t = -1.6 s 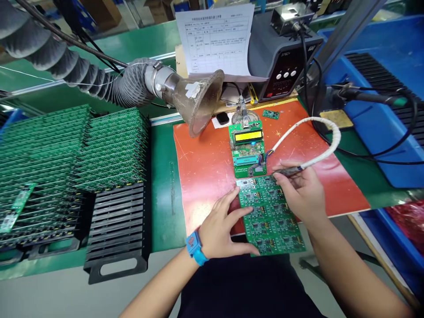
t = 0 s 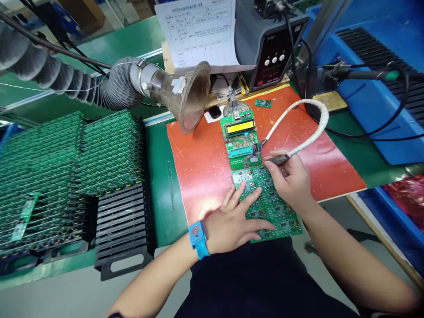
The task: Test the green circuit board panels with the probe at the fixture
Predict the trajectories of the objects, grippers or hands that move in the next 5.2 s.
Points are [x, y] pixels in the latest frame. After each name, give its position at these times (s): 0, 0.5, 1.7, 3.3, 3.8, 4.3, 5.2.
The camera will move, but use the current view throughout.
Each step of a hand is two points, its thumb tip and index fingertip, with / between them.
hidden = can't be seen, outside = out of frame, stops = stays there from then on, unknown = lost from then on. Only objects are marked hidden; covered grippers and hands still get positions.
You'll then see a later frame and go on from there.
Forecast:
test probe with white-wrapped cable: [278, 160] [279, 160] [279, 161] [287, 174] stops
left hand: [258, 237]/[271, 226] [256, 247]/[243, 186] unknown
right hand: [268, 164]/[270, 156] [268, 164]/[270, 157] [267, 165]/[270, 157] [272, 176]/[275, 165] [273, 177]/[277, 163] [273, 178]/[276, 164] [272, 178]/[278, 169]

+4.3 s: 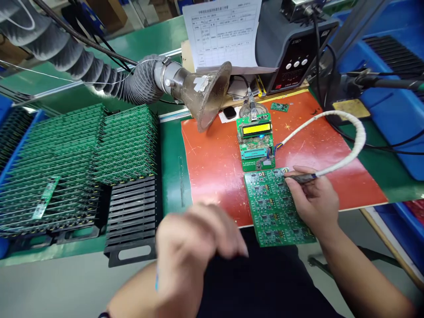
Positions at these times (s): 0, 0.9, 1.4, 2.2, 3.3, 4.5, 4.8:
test probe with white-wrapped cable: [304, 178] [305, 179] [305, 179] [319, 183] [315, 197] stops
left hand: [181, 298]/[227, 240] [255, 208]/[247, 173] stops
right hand: [289, 181]/[293, 168] [287, 182]/[294, 173] [288, 181]/[292, 173] [300, 184]/[304, 176] [293, 196]/[296, 189] [294, 198]/[299, 192] [294, 199]/[299, 192]

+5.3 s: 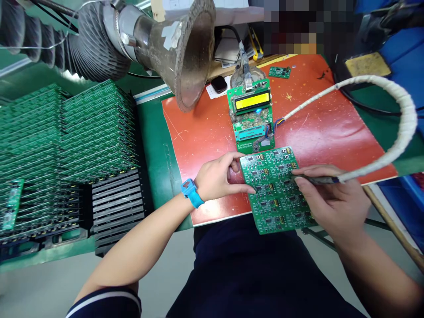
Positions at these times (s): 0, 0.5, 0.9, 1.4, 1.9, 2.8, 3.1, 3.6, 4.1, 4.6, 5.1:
test probe with white-wrapped cable: [322, 180] [321, 181] [323, 182] [334, 183] [337, 196] [330, 198] [332, 195] [329, 197] stops
right hand: [297, 183]/[304, 176] [297, 184]/[302, 178] [298, 183]/[304, 178] [306, 186]/[313, 176] [311, 197]/[317, 189] [303, 199]/[307, 191] [306, 198]/[308, 192] [307, 200]/[308, 194] stops

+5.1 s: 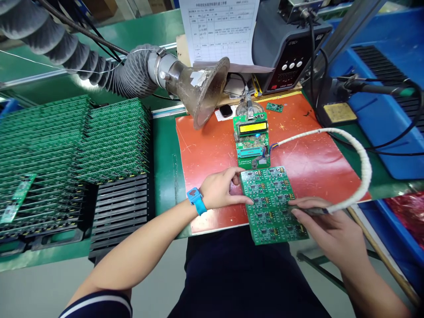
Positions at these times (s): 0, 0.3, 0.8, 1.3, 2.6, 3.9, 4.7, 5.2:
test probe with white-wrapped cable: [315, 211] [315, 213] [327, 224] [326, 228] [325, 231] [325, 232] [325, 231] [331, 233]
left hand: [254, 206]/[244, 172] [254, 206]/[244, 170] [250, 226]/[258, 185] [251, 225]/[258, 184] [251, 225]/[257, 184] [251, 225]/[257, 184] [253, 228]/[257, 184] [252, 231]/[257, 184]
right hand: [297, 214]/[299, 208] [298, 214]/[299, 208] [307, 224]/[309, 220] [305, 228]/[308, 224] [303, 228]/[304, 227] [303, 228]/[303, 226] [304, 227]/[305, 227] [306, 230]/[307, 226]

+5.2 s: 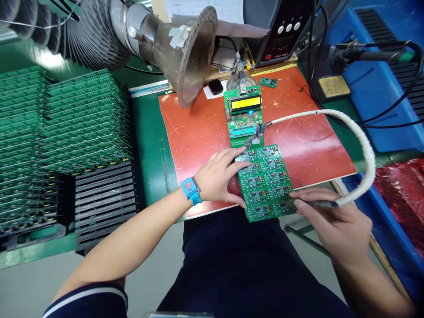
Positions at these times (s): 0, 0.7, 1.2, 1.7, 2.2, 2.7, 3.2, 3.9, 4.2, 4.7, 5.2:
test probe with white-wrapped cable: [321, 204] [287, 209] [285, 212] [284, 212] [285, 212] [285, 212] [285, 212] [285, 213] [285, 213] [291, 195] [282, 190]
right hand: [297, 203]/[299, 200] [270, 209]/[270, 205] [267, 209]/[269, 208] [269, 209]/[269, 207] [269, 208]/[269, 208] [269, 208]/[270, 209] [268, 209]/[270, 209] [269, 210]/[270, 209] [269, 210]/[269, 208] [271, 199]/[273, 193] [266, 194]/[267, 188]

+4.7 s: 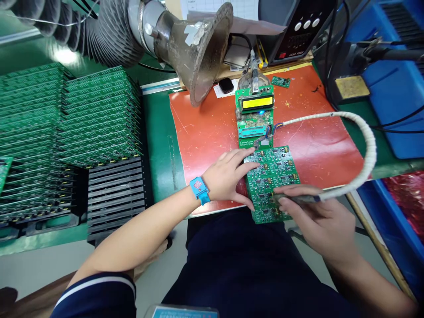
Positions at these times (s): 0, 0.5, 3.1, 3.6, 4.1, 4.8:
test probe with white-wrapped cable: [303, 200] [293, 194] hidden hidden [292, 197] [291, 196]

